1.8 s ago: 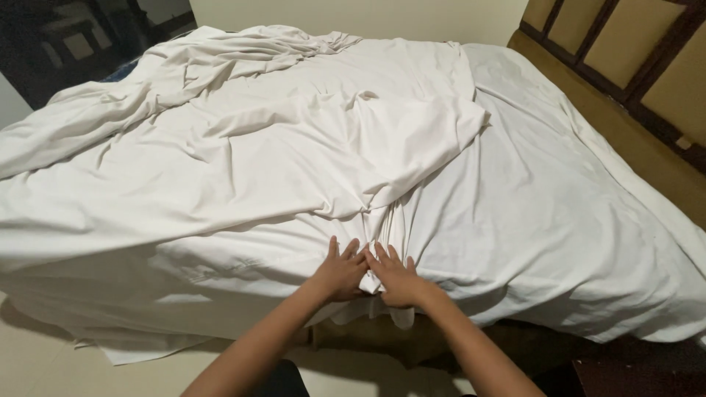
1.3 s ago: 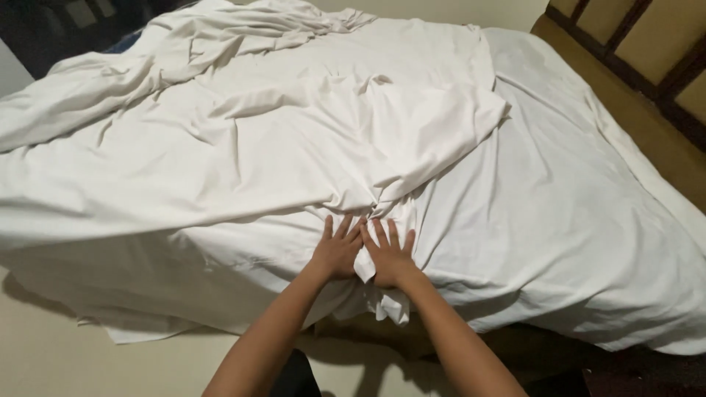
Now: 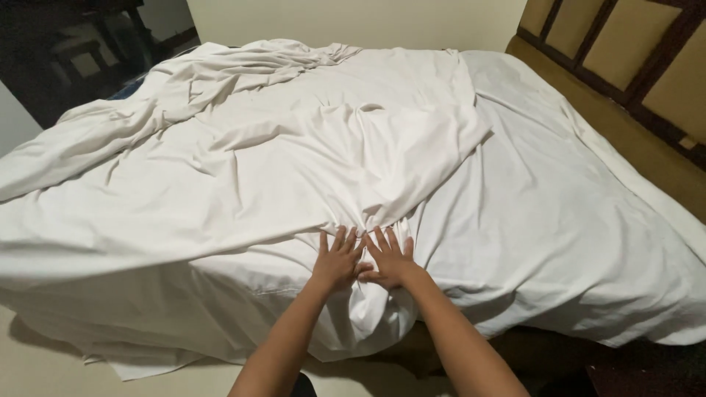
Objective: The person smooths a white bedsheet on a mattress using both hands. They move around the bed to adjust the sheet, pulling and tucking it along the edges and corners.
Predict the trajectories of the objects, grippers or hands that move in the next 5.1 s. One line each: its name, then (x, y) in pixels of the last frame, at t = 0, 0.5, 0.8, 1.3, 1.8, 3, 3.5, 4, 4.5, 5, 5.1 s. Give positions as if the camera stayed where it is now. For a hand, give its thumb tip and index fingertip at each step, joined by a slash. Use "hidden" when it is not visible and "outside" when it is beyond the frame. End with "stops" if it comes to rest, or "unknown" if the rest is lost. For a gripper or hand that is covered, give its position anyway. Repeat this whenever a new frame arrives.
white top bedsheet: (256, 168) (262, 166) (261, 164) (262, 170) (261, 166) (261, 165) (259, 165) (261, 163) (262, 162) (267, 161) (270, 160)
left hand: (369, 266)/(364, 237) (375, 276)/(370, 253) (368, 274)/(354, 230) (361, 268)/(361, 245) (378, 282)/(377, 246) (395, 280)/(394, 227) (392, 282)/(388, 234) (396, 285)/(387, 232) (395, 285)/(388, 233) (387, 283)/(387, 233) (392, 279)/(395, 231)
right hand: (362, 285)/(368, 237) (376, 282)/(378, 242) (367, 285)/(364, 230) (360, 273)/(365, 243) (381, 281)/(380, 256) (397, 271)/(391, 249) (394, 272)/(389, 246) (385, 256)/(414, 228) (385, 254)/(418, 229) (385, 259)/(412, 231) (394, 250)/(421, 225)

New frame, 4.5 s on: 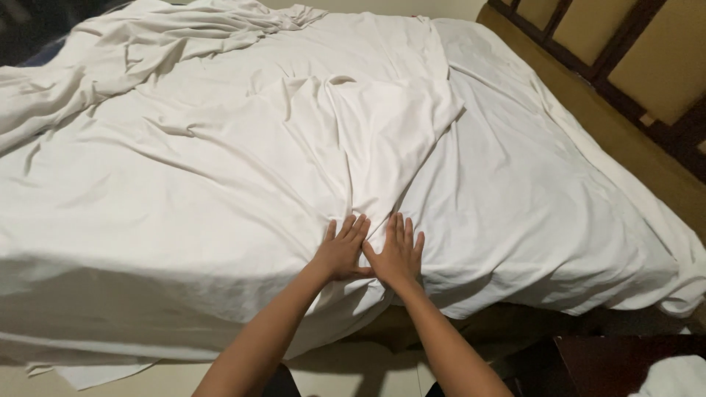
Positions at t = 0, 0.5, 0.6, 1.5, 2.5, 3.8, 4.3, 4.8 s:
white top bedsheet: (221, 143) (227, 142) (230, 140) (230, 140) (230, 140) (270, 108) (269, 108) (275, 109)
left hand: (376, 275)/(366, 220) (368, 273)/(365, 221) (373, 270)/(373, 218) (395, 181)/(423, 140) (384, 186)/(414, 182) (310, 167)/(328, 174) (342, 181)/(363, 184) (329, 188)/(348, 196)
right hand: (364, 243)/(397, 215) (364, 249)/(390, 217) (374, 240)/(401, 211) (466, 201)/(507, 196) (402, 207)/(449, 209) (309, 191)/(330, 164) (321, 186)/(346, 176) (319, 208)/(354, 203)

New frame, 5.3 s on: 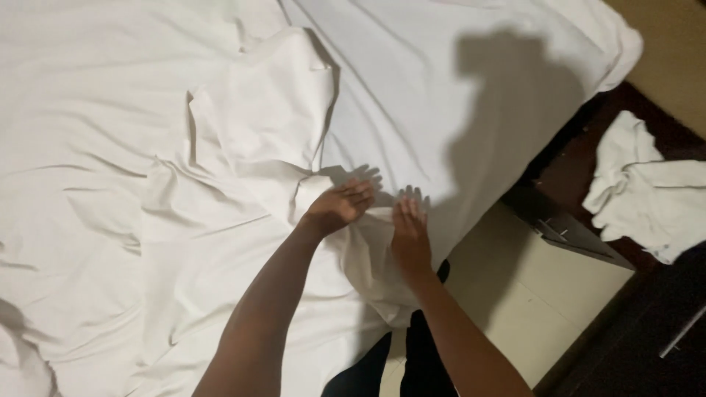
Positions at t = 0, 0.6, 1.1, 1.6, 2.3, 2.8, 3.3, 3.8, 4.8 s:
white top bedsheet: (141, 193) (231, 195) (250, 183) (230, 176) (278, 152) (250, 155) (203, 171) (218, 129) (223, 118)
left hand: (357, 211)/(370, 201) (392, 233)/(403, 188) (392, 228)/(409, 183) (392, 211)/(411, 191) (441, 198)/(465, 170) (422, 195)/(424, 160) (363, 193)/(372, 154) (379, 146)/(388, 139) (348, 146)/(356, 108)
right hand: (403, 232)/(397, 206) (410, 236)/(433, 200) (404, 238)/(412, 202) (416, 222)/(415, 194) (470, 206)/(477, 174) (433, 198)/(448, 164) (404, 198)/(413, 162) (430, 169)/(428, 154) (393, 177)/(392, 146)

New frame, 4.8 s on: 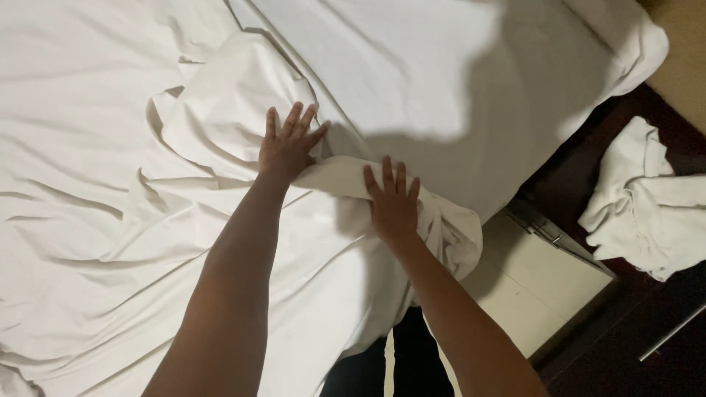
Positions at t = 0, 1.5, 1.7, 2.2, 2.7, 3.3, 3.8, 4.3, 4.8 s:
white top bedsheet: (130, 210) (147, 205) (144, 202) (156, 216) (161, 236) (107, 231) stops
left hand: (319, 164)/(327, 121) (393, 196)/(394, 163) (393, 225)/(389, 189) (432, 269)/(430, 237) (431, 287)/(440, 264) (438, 312)/(427, 278) (425, 367)/(408, 326) outside/(438, 392) outside
right hand: (369, 200)/(367, 166) (425, 221)/(442, 192) (431, 231)/(453, 203) (443, 256)/(442, 219) (512, 271)/(508, 228) (481, 290)/(492, 255) (495, 330)/(498, 289) outside/(508, 360) outside

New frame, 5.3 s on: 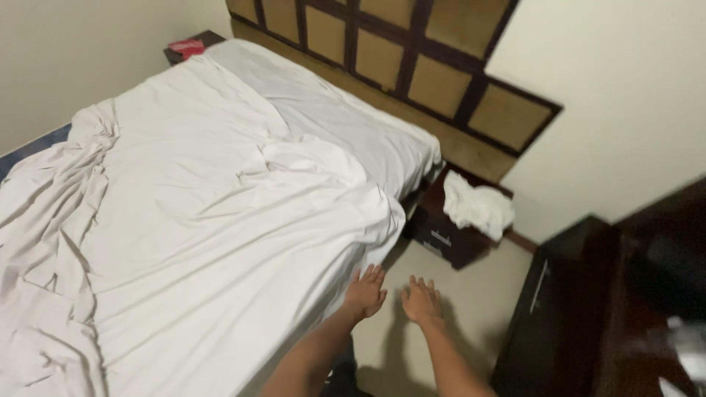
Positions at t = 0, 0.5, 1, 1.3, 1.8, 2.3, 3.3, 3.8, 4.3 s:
left hand: (384, 294)/(380, 272) (368, 378)/(367, 351) outside/(327, 378) outside outside outside outside outside outside
right hand: (402, 292)/(412, 277) (402, 374)/(417, 353) outside/(368, 377) outside outside outside outside outside outside

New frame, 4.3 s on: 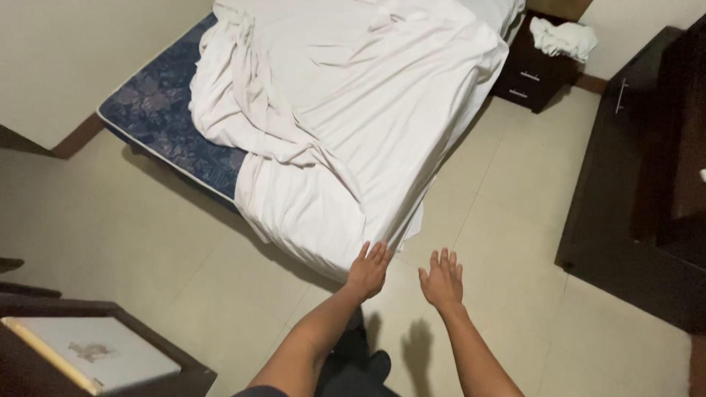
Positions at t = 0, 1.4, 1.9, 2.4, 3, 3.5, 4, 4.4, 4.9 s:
left hand: (382, 269)/(387, 247) (294, 248)/(296, 222) (283, 245)/(285, 219) (242, 217)/(245, 192) (211, 208)/(214, 186) (210, 203)/(218, 181) (180, 183)/(186, 162) (150, 156)/(154, 138) (142, 157)/(147, 140)
right hand: (421, 269)/(436, 251) (351, 261)/(371, 248) (339, 256)/(358, 240) (300, 231)/(321, 216) (256, 204)/(279, 190) (255, 185)/(276, 173) (222, 169)/(241, 157) (188, 157)/(207, 145) (195, 165)/(215, 155)

